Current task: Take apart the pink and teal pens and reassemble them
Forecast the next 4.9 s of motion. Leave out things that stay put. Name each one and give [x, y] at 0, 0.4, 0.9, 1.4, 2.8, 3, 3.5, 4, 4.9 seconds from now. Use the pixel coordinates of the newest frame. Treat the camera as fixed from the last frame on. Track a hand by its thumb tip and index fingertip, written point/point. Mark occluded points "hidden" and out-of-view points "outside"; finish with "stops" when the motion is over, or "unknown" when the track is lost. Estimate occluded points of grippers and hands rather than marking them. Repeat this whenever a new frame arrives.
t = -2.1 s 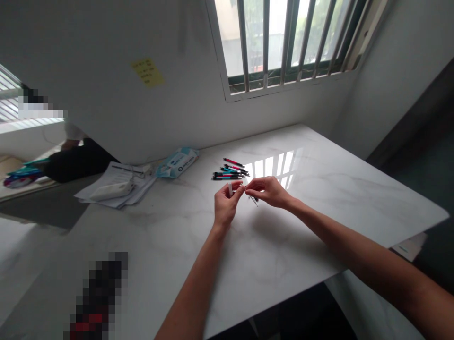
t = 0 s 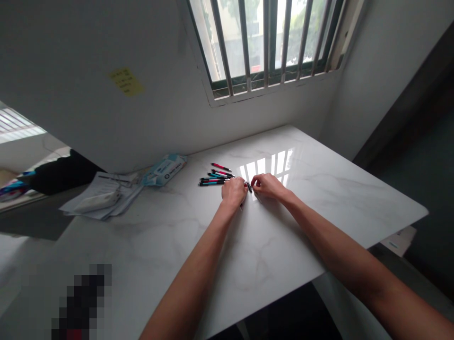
white pen barrel: hidden [233, 181] [229, 184] [242, 181] [257, 188] [257, 188] [254, 190] stops
pink pen barrel: [220, 167] [220, 167] [220, 167] [220, 167] [220, 167] [220, 167] [220, 167] [222, 176] [228, 202]
left hand: [245, 186]/[244, 186] [231, 175]/[238, 176] [223, 181]/[223, 180] [241, 189]/[240, 187] [248, 194]/[249, 190] [246, 193]/[245, 193] [246, 191]/[245, 192] [224, 167]/[228, 165] [235, 202]/[236, 198]
right hand: [255, 187]/[252, 187] [241, 186]/[242, 186] [234, 188]/[237, 186] [242, 176]/[242, 174] [260, 183]/[258, 185] [261, 184]/[259, 186] [258, 186]/[256, 187] [259, 185]/[255, 185] [245, 185]/[262, 197]

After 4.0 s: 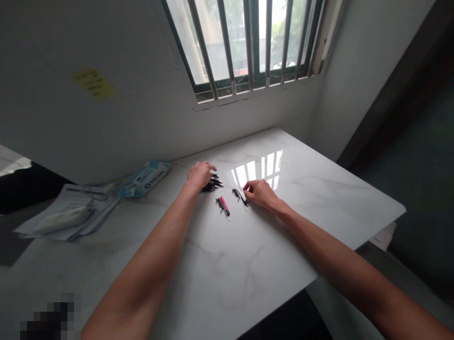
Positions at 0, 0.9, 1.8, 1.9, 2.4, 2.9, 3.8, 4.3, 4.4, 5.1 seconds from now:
pink pen barrel: [208, 185] [214, 213] [219, 217] [219, 218] [218, 222] [205, 207] [204, 207] [218, 221] [218, 221] [210, 219]
black pen grip: hidden [223, 209] [222, 212] [222, 212] [222, 214] [210, 199] [208, 199] [209, 202] [210, 203] [211, 206]
left hand: [211, 174]/[216, 172] [221, 213]/[223, 209] [226, 213]/[228, 212] [226, 213]/[229, 213] [220, 210]/[227, 218] [209, 207]/[213, 197] [207, 208]/[211, 206] [223, 220]/[224, 225] [223, 221]/[220, 228] [221, 223]/[211, 229]
right hand: [247, 192]/[244, 192] [230, 195]/[249, 206] [225, 212]/[230, 209] [225, 211]/[229, 209] [234, 199]/[236, 192] [255, 187]/[251, 185] [232, 199]/[234, 195] [209, 217]/[230, 216] [208, 218]/[225, 213] [208, 217]/[206, 201]

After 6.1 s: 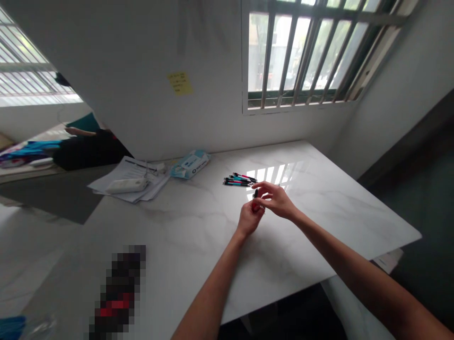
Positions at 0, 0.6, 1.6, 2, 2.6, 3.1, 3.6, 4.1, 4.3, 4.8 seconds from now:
pink pen barrel: [254, 205] [254, 205] [252, 203] [249, 204] [251, 202] [254, 205] [253, 204] [243, 196] [236, 194] [244, 196]
black pen grip: [256, 194] [254, 193] [286, 185] [284, 186] stops
thin ink refill: hidden hidden [252, 191] [250, 191] [251, 191] [256, 193] [259, 194] [257, 197] [268, 194] [288, 188]
left hand: [264, 209]/[258, 212] [261, 209]/[254, 212] [261, 206]/[250, 211] [259, 205]/[249, 210] [260, 205]/[249, 210] [265, 205]/[255, 211] [263, 205]/[255, 211] [253, 194]/[250, 194] [248, 192]/[244, 191] [253, 197]/[250, 194]
right hand: [256, 202]/[251, 189] [254, 200]/[249, 187] [287, 188]/[284, 182] [284, 187]/[281, 182] [284, 186]/[283, 180] [257, 198]/[255, 198] [259, 192]/[258, 191] [255, 203]/[253, 202] [269, 196]/[267, 193] [290, 186]/[288, 186]

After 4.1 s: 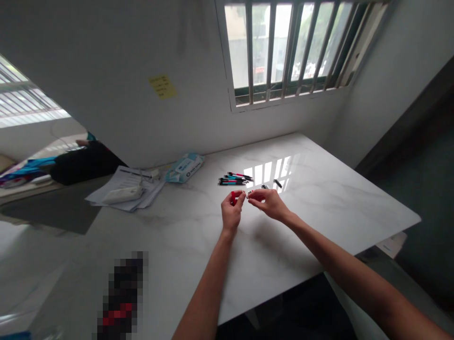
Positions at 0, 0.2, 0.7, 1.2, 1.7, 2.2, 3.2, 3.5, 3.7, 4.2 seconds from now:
pink pen barrel: [236, 196] [229, 195] [238, 196] [265, 185] [276, 177] [276, 179] [261, 183] [269, 180] [277, 182] [287, 176]
thin ink refill: [249, 196] [261, 192] [283, 183] [283, 183] hidden hidden hidden hidden hidden [286, 186]
left hand: [245, 193]/[243, 193] [240, 192]/[237, 191] [246, 196]/[244, 193] [270, 189]/[270, 187] [275, 183]/[276, 182] [275, 184]/[275, 183] [259, 180]/[256, 176] [266, 184]/[262, 184] [278, 190]/[273, 189] [270, 187]/[267, 188]
right hand: [248, 202]/[247, 201] [262, 194]/[260, 191] [285, 181]/[283, 181] [284, 182]/[281, 182] [284, 181]/[280, 181] [284, 182]/[280, 181] [265, 195]/[268, 192] [275, 178]/[276, 179] [278, 175]/[278, 177] [290, 173]/[291, 174]

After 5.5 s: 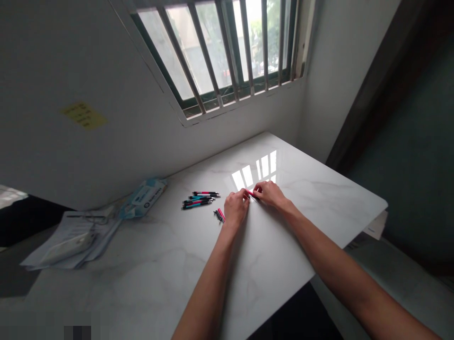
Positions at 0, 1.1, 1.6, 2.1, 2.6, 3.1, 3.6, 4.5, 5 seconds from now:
pink pen barrel: [253, 195] [252, 196] [251, 197] [243, 199] stops
gray pen barrel: hidden [198, 203] [188, 211] [220, 222] [219, 223] [219, 224] [211, 224] stops
black pen grip: hidden hidden [200, 207] [228, 217] [225, 216] [226, 216] [216, 212] stops
left hand: [247, 199]/[249, 197] [202, 204]/[202, 200] [197, 213]/[200, 207] [224, 223]/[229, 216] [222, 222]/[227, 213] [225, 221]/[230, 218] [215, 220]/[219, 210] stops
right hand: [254, 191]/[255, 193] [254, 191]/[253, 192] [252, 190]/[253, 193] [227, 208]/[243, 217] [226, 211]/[230, 212] [229, 210]/[232, 206] [255, 181]/[251, 179] [255, 196]/[253, 199] [251, 195]/[247, 196]

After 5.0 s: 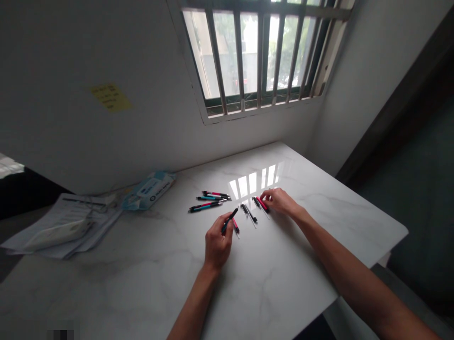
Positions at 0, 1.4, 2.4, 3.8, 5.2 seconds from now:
gray pen barrel: [226, 224] [232, 226] [240, 232] stops
black pen grip: [233, 213] [240, 219] [242, 216] [276, 190] [272, 194]
left hand: [232, 221]/[234, 215] [242, 222]/[245, 220] stops
right hand: [265, 201]/[261, 202] [241, 221]/[237, 210] [242, 221]/[234, 203] [276, 193]/[272, 188] [271, 193]/[270, 190]

